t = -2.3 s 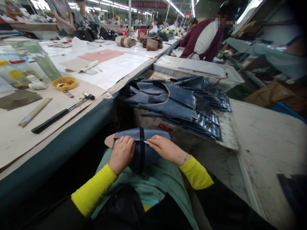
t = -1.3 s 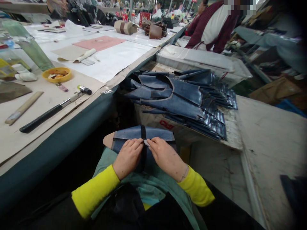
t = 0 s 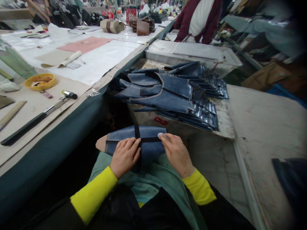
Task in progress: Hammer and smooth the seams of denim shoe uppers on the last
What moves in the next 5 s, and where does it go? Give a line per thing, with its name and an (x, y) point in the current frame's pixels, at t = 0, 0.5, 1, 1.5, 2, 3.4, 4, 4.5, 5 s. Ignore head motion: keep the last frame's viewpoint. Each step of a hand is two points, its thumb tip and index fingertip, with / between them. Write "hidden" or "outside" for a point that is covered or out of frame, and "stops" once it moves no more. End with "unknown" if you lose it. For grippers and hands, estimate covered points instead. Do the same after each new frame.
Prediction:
small gray smoothing tool: (161, 136) (170, 145) (162, 139) (159, 136) (137, 143) (136, 141) (134, 139) (125, 139) (112, 141)
blue denim shoe upper: (139, 144) (137, 144) (135, 146) (136, 144) (133, 145) (132, 137) (130, 135) stops
left hand: (139, 149)/(141, 139) (135, 150)/(138, 140) (133, 151)/(136, 141) (133, 150)/(136, 140) (130, 153)/(134, 143) (127, 153)/(134, 141) (127, 149)/(130, 141) (115, 148)/(119, 142) (105, 149)/(107, 143)
right hand: (165, 143)/(159, 135) (174, 145)/(169, 142) (166, 146)/(162, 136) (161, 142)/(158, 135) (142, 148)/(138, 142) (140, 145)/(133, 140) (141, 143)/(132, 138) (132, 141)/(123, 139) (118, 144)/(110, 141)

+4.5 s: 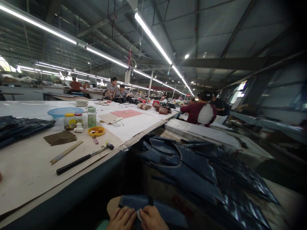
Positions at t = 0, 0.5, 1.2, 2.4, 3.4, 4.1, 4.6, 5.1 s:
black-handled hammer: (87, 157) (87, 157) (87, 157) outside outside (138, 227) outside outside
small gray smoothing tool: (140, 214) (126, 209) (152, 222) outside outside outside outside outside
blue denim shoe upper: (148, 206) (149, 206) (147, 217) (150, 226) (154, 226) (154, 224) stops
left hand: (132, 220)/(137, 213) (120, 217)/(123, 209) (119, 221)/(125, 209) outside outside outside outside outside
right hand: (146, 222)/(138, 212) (130, 217)/(124, 207) (162, 229)/(150, 219) outside outside outside outside outside

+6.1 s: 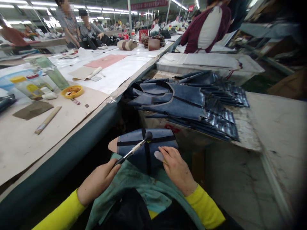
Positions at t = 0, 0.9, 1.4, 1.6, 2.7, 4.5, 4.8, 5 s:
black-handled hammer: (126, 156) (94, 166) (127, 154) (130, 147) (61, 124) (90, 103) stops
small gray smoothing tool: (159, 156) (157, 153) (158, 154) (159, 152) (178, 138) hidden hidden (230, 143)
blue denim shoe upper: (146, 146) (146, 144) (144, 143) (143, 142) (146, 143) outside stops
left hand: (119, 165)/(120, 168) (86, 180)/(89, 177) (117, 165)/(120, 165) (123, 161)/(125, 158) (72, 130)/(71, 125) (153, 136)/(156, 132) (160, 132)/(163, 130) (168, 128)/(172, 124)
right hand: (165, 157)/(158, 147) (163, 155)/(157, 145) (166, 157)/(159, 145) (166, 157)/(159, 145) (175, 139)/(174, 137) unknown

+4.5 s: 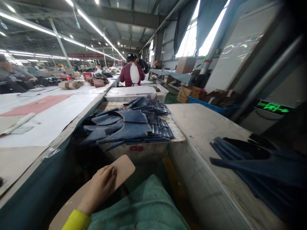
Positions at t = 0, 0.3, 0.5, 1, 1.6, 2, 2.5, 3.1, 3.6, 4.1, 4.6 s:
small gray smoothing tool: hidden hidden (167, 148) (137, 122) (136, 134) (134, 127) (130, 119) (87, 143) (130, 146) (134, 166) (133, 160)
blue denim shoe upper: (132, 126) (132, 126) (132, 126) (131, 122) (128, 116) (99, 92) (81, 117) (73, 182) (116, 189) (107, 190) (109, 188)
left hand: (112, 176)/(115, 169) (118, 166)/(121, 162) (125, 158)/(127, 152) (129, 134)/(128, 123) (118, 119)/(119, 122) (66, 90)/(62, 94) outside outside (52, 221)/(68, 204) (52, 222)/(60, 215) (55, 222)/(63, 213)

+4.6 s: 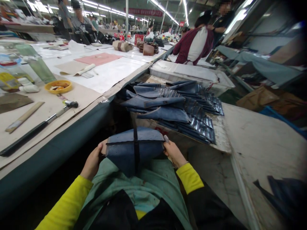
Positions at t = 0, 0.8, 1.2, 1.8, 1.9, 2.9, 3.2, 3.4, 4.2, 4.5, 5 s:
small gray smoothing tool: (166, 139) (171, 137) (171, 139) (205, 128) (231, 125) (162, 145) (154, 145) (151, 146) (141, 146) stops
left hand: (102, 144)/(106, 143) (127, 145)/(131, 136) (154, 153)/(160, 145) (159, 152)/(162, 148) (161, 152)/(164, 147) (157, 155)/(161, 148) (149, 154)/(154, 146) (144, 154)/(149, 147) (131, 154)/(134, 146) (133, 150)/(136, 147) (133, 153)/(137, 148)
right hand: (161, 143)/(162, 146) (167, 139)/(168, 140) (166, 140)/(165, 140) (197, 130)/(193, 125) (210, 128)/(207, 119) (167, 152)/(162, 145) (159, 152)/(154, 145) (154, 151)/(149, 145) (144, 150)/(141, 145) stops

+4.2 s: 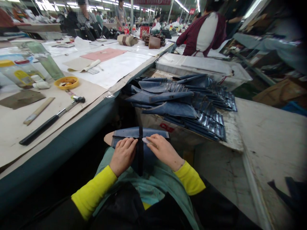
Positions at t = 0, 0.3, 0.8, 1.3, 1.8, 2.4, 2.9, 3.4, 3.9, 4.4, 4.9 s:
small gray smoothing tool: (145, 140) (144, 140) (143, 140) (142, 137) (159, 137) (158, 137) (145, 141) (144, 141) (137, 139) (128, 138) (119, 138)
blue denim shoe upper: (140, 145) (140, 144) (140, 143) (140, 141) (143, 144) (142, 144) (141, 138) (141, 137) (140, 138) (136, 141) (133, 144)
left hand: (135, 148)/(138, 140) (138, 144)/(141, 141) (138, 147)/(142, 142) (138, 146)/(142, 142) (139, 147)/(143, 142) (136, 147)/(142, 141) (133, 144)/(143, 139) (133, 144)/(142, 140) (127, 145)/(134, 140) (121, 145)/(126, 138) (111, 143)/(106, 133)
right hand: (148, 144)/(145, 139) (147, 143)/(144, 141) (146, 143)/(143, 139) (146, 142)/(142, 136) (162, 143)/(159, 136) (163, 144)/(158, 137) (150, 147)/(145, 142) (148, 146)/(143, 142) (141, 143)/(136, 140) (131, 142)/(127, 139) (123, 141)/(119, 138)

